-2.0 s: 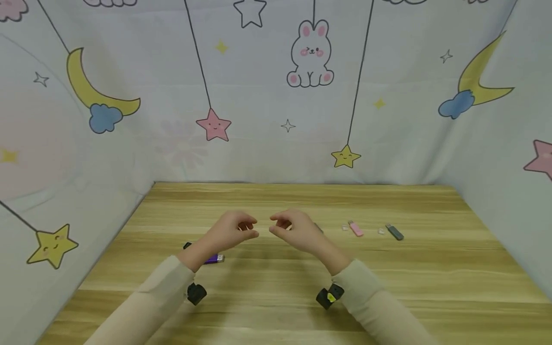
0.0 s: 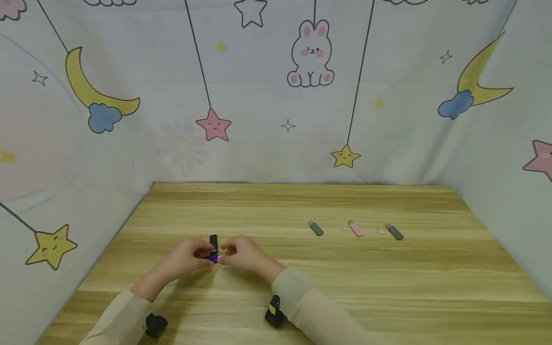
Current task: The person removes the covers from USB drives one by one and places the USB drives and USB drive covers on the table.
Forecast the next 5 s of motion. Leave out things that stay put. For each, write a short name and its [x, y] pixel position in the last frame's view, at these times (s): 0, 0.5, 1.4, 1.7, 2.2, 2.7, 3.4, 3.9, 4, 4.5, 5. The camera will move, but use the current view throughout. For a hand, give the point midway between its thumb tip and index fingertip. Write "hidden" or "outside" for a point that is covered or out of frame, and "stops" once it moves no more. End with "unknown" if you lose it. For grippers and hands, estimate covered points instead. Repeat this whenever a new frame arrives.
purple USB drive: [212, 258] [213, 257] [212, 259] [212, 259] [212, 260] [214, 260] [223, 258] [237, 253] [241, 251] [257, 247] [273, 254]
clear USB cover: [220, 258] [220, 257] [220, 258] [220, 258] [220, 259] [221, 258] [228, 255] [242, 249] [246, 247] [262, 244] [278, 248]
left hand: [211, 256] [211, 258] [210, 260] [211, 260] [211, 261] [213, 262] [221, 259] [235, 253] [239, 252] [257, 248] [271, 255]
right hand: [217, 253] [215, 257] [216, 259] [216, 258] [216, 259] [217, 260] [223, 256] [237, 249] [240, 248] [256, 247] [272, 253]

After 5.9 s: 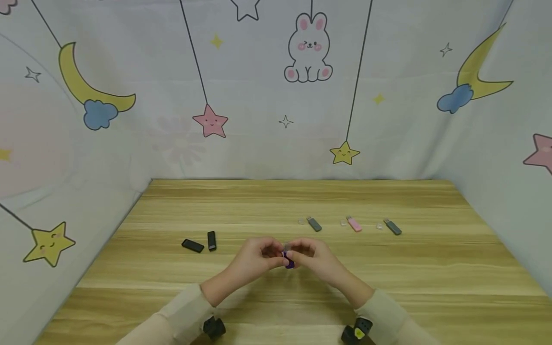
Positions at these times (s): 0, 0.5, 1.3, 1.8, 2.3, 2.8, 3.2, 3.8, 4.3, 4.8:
purple USB drive: [288, 261] [293, 269] [293, 274] [292, 277] [290, 277] [291, 278] [291, 277] [293, 260] [289, 233] [284, 216]
clear USB cover: [285, 248] [287, 257] [286, 269] [286, 272] [284, 273] [285, 274] [283, 273] [280, 257] [273, 234] [273, 220]
left hand: [282, 257] [286, 258] [285, 271] [284, 274] [283, 275] [283, 276] [281, 273] [275, 257] [269, 236] [271, 221]
right hand: [282, 250] [283, 259] [283, 272] [282, 277] [281, 278] [281, 279] [282, 277] [284, 258] [280, 231] [276, 212]

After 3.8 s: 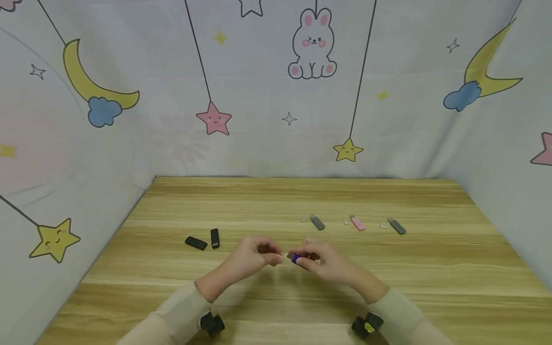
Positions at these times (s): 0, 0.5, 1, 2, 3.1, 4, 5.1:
purple USB drive: [296, 259] [292, 231] [288, 214] [282, 215] [278, 221] stops
clear USB cover: [283, 255] [276, 232] [276, 218] [273, 211] [268, 218] stops
left hand: [279, 255] [272, 234] [274, 219] [270, 211] [265, 217] stops
right hand: [287, 256] [284, 229] [280, 210] [275, 210] [273, 218] stops

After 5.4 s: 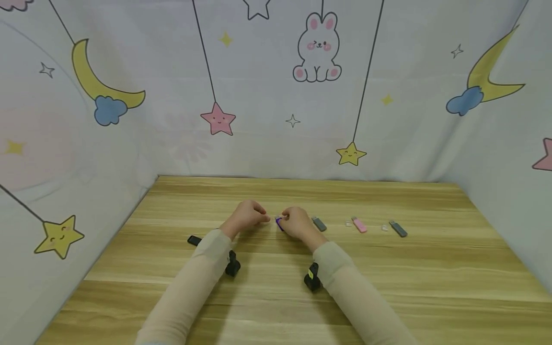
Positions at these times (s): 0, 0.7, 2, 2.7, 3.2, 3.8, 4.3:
left hand: [264, 215] [253, 207] [216, 219] [215, 229] [216, 232] stops
right hand: [276, 216] [259, 210] [218, 231] [215, 237] [214, 242] [219, 243] [222, 242]

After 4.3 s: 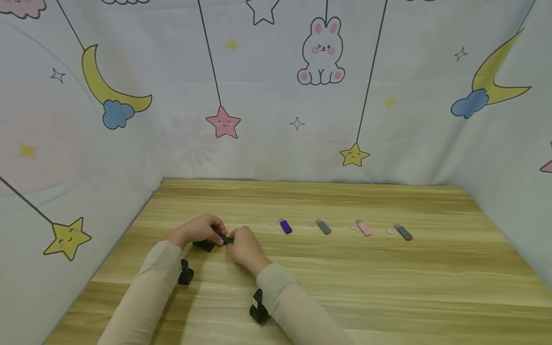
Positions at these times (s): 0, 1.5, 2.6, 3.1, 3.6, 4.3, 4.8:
black USB drive: [229, 241] [254, 233] [301, 263] [312, 277] [320, 287] [323, 291] [324, 293]
black USB cover: [223, 237] [246, 230] [290, 260] [299, 275] [306, 286] [308, 290] [309, 290]
left hand: [221, 238] [244, 232] [291, 263] [300, 279] [305, 288] [308, 292] [309, 293]
right hand: [226, 243] [250, 232] [289, 263] [296, 279] [302, 289] [305, 292] [307, 293]

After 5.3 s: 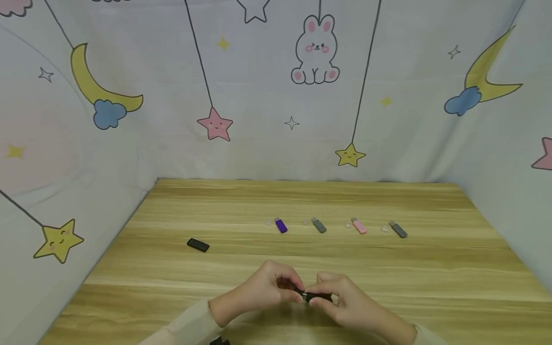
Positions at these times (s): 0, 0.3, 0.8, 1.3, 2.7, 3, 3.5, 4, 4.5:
black USB drive: [318, 297] [322, 293] [342, 266] [358, 246] [361, 242] [359, 243] [356, 248] stops
black USB cover: [299, 292] [303, 288] [308, 268] [319, 255] [334, 243] [336, 245] [337, 250] stops
left hand: [299, 294] [302, 290] [308, 271] [319, 258] [332, 244] [333, 246] [334, 250] stops
right hand: [300, 296] [305, 292] [327, 266] [346, 246] [352, 240] [350, 241] [348, 246] stops

